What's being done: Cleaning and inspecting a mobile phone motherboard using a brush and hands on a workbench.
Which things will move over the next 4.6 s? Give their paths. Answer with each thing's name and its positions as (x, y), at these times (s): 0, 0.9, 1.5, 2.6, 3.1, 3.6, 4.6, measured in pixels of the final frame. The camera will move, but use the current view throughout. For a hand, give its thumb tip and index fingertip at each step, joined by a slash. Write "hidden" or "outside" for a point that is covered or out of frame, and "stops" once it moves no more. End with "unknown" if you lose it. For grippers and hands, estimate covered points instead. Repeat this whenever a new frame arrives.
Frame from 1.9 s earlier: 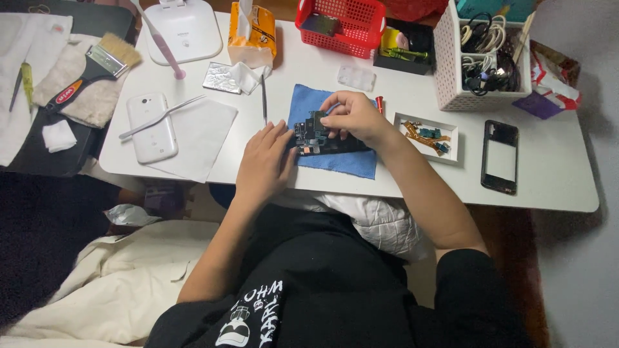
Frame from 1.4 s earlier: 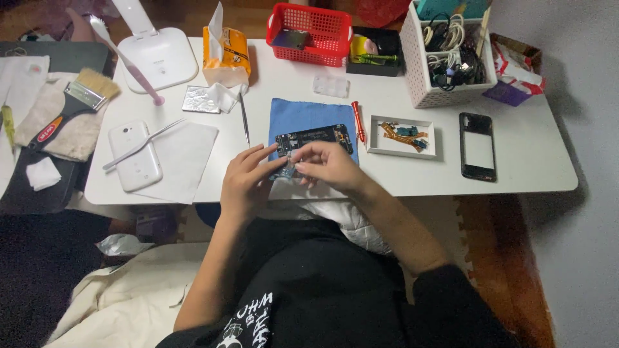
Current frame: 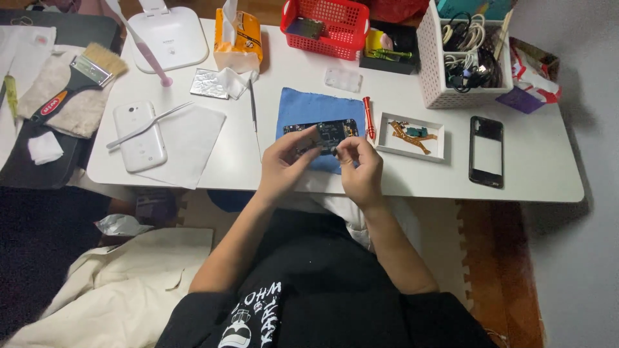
left hand: (317, 150)/(312, 126) (309, 141)/(314, 140) (311, 143)/(312, 153) (313, 142)/(312, 164) (323, 154)/(322, 147) (314, 157)/(316, 157) (322, 161)/(317, 157)
right hand: (340, 146)/(339, 148) (340, 132)/(332, 135) (331, 140)/(323, 144) (317, 154)/(317, 150) (333, 145)/(337, 150) (332, 151)/(333, 151) (330, 153)/(331, 155)

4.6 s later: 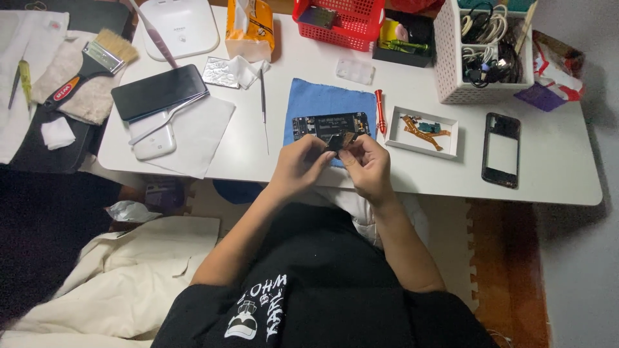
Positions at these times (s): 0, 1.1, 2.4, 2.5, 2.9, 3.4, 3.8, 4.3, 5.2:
phone motherboard: (338, 142) (333, 138) (333, 142) (333, 143) (340, 145) (335, 144) (332, 141) (335, 141) (290, 111)
left hand: (331, 155)/(326, 151) (326, 150)/(324, 142) (330, 153)/(328, 155) (330, 153)/(327, 155) (334, 148)/(332, 143) (328, 150)/(324, 145) (330, 151)/(325, 140) (330, 150)/(327, 142) (289, 120)/(289, 114)
right hand: (340, 147)/(340, 150) (339, 147)/(338, 150) (337, 152)/(340, 165) (336, 153)/(340, 166) (338, 156)/(339, 175) (333, 155)/(335, 162) (339, 152)/(338, 159) (337, 152)/(336, 160) (362, 157)/(356, 165)

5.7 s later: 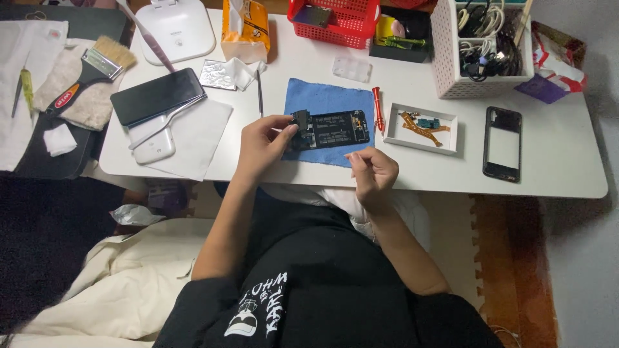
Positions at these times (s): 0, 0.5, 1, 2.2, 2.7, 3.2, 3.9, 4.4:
phone motherboard: (302, 126) (290, 134) (287, 109) (300, 126) (303, 133) stops
left hand: (295, 128)/(293, 119) (293, 139)/(295, 131) (278, 117)/(285, 101) (301, 132)/(309, 114) (291, 128)/(305, 117) (305, 148)/(305, 124) stops
right hand: (352, 153)/(347, 159) (350, 154)/(343, 160) (346, 155)/(340, 161) (343, 154)/(340, 166) (341, 153)/(339, 167) (340, 152)/(339, 165) (347, 153)/(342, 157) (432, 121)/(432, 115)

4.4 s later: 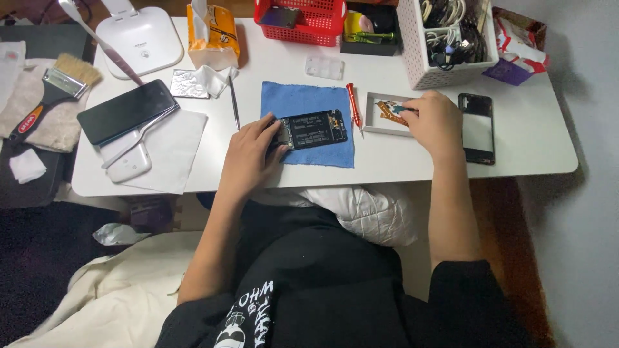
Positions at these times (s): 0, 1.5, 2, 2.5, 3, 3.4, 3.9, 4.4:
phone motherboard: (282, 134) (258, 125) stops
small teal circuit board: (400, 110) (339, 129) (336, 127) (334, 127) (327, 125) (327, 125) (330, 120) (333, 119)
left hand: (285, 146)/(280, 123) (264, 138)/(273, 124) (266, 136)/(274, 125) (265, 137)/(274, 125) (266, 137)/(274, 126) (297, 135)/(300, 125) (320, 124)/(320, 124) (324, 124)/(325, 120)
right hand: (407, 112)/(406, 107) (343, 135)/(346, 136) (341, 134)/(339, 138) (343, 135)/(338, 136) (333, 128)/(331, 134) (331, 133)/(328, 123) (340, 125)/(339, 122) (342, 121)/(343, 121)

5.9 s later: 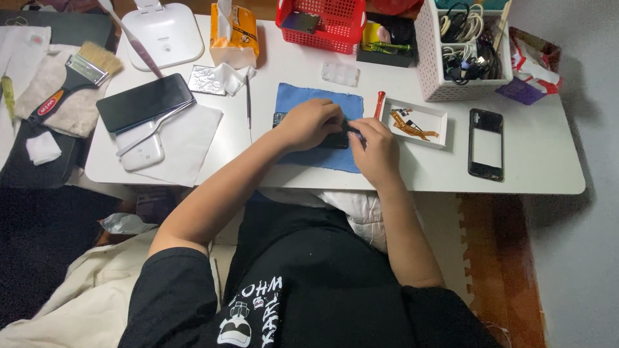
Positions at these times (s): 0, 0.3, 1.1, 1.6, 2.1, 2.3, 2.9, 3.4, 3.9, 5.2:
left hand: (339, 128)/(336, 124) (339, 128)/(337, 122) (340, 134)/(341, 122) (333, 119)/(337, 113) (329, 122)/(338, 122) (328, 122)/(337, 120) (329, 123)/(336, 119) (330, 125)/(336, 120) (334, 129)/(340, 114) (294, 145)/(288, 124)
right hand: (351, 132)/(349, 124) (348, 134)/(346, 129) (348, 137)/(346, 134) (352, 134)/(348, 129) (348, 137)/(345, 132) (350, 134)/(345, 129) (347, 137)/(341, 133) (346, 136)/(340, 133) (346, 138)/(342, 134) (360, 137)/(356, 126)

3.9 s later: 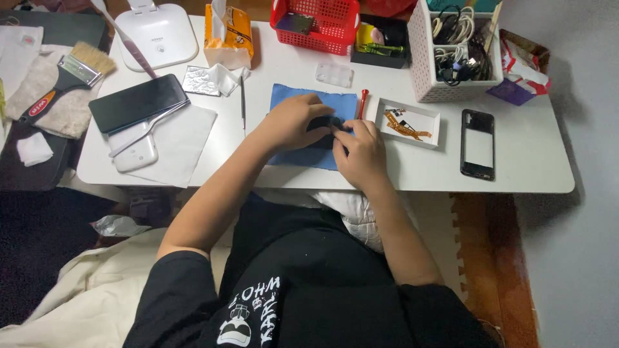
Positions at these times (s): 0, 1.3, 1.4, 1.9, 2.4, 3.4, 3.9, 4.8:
wide orange flex cable: (403, 129) (403, 129) (403, 129) (403, 129) (404, 122) (312, 121) (309, 124) (315, 122)
left hand: (326, 129)/(332, 114) (287, 145)/(280, 124) (288, 144)/(281, 127) (286, 143)/(284, 127) (286, 144)/(284, 126) (281, 137)/(281, 123) (288, 142)/(283, 123) (296, 149)/(293, 124)
right hand: (338, 138)/(334, 134) (352, 137)/(348, 126) (359, 134)/(356, 124) (411, 130)/(409, 124) (414, 130)/(414, 126) (325, 113)/(313, 117) (321, 114)/(309, 121) (353, 98)/(341, 96)

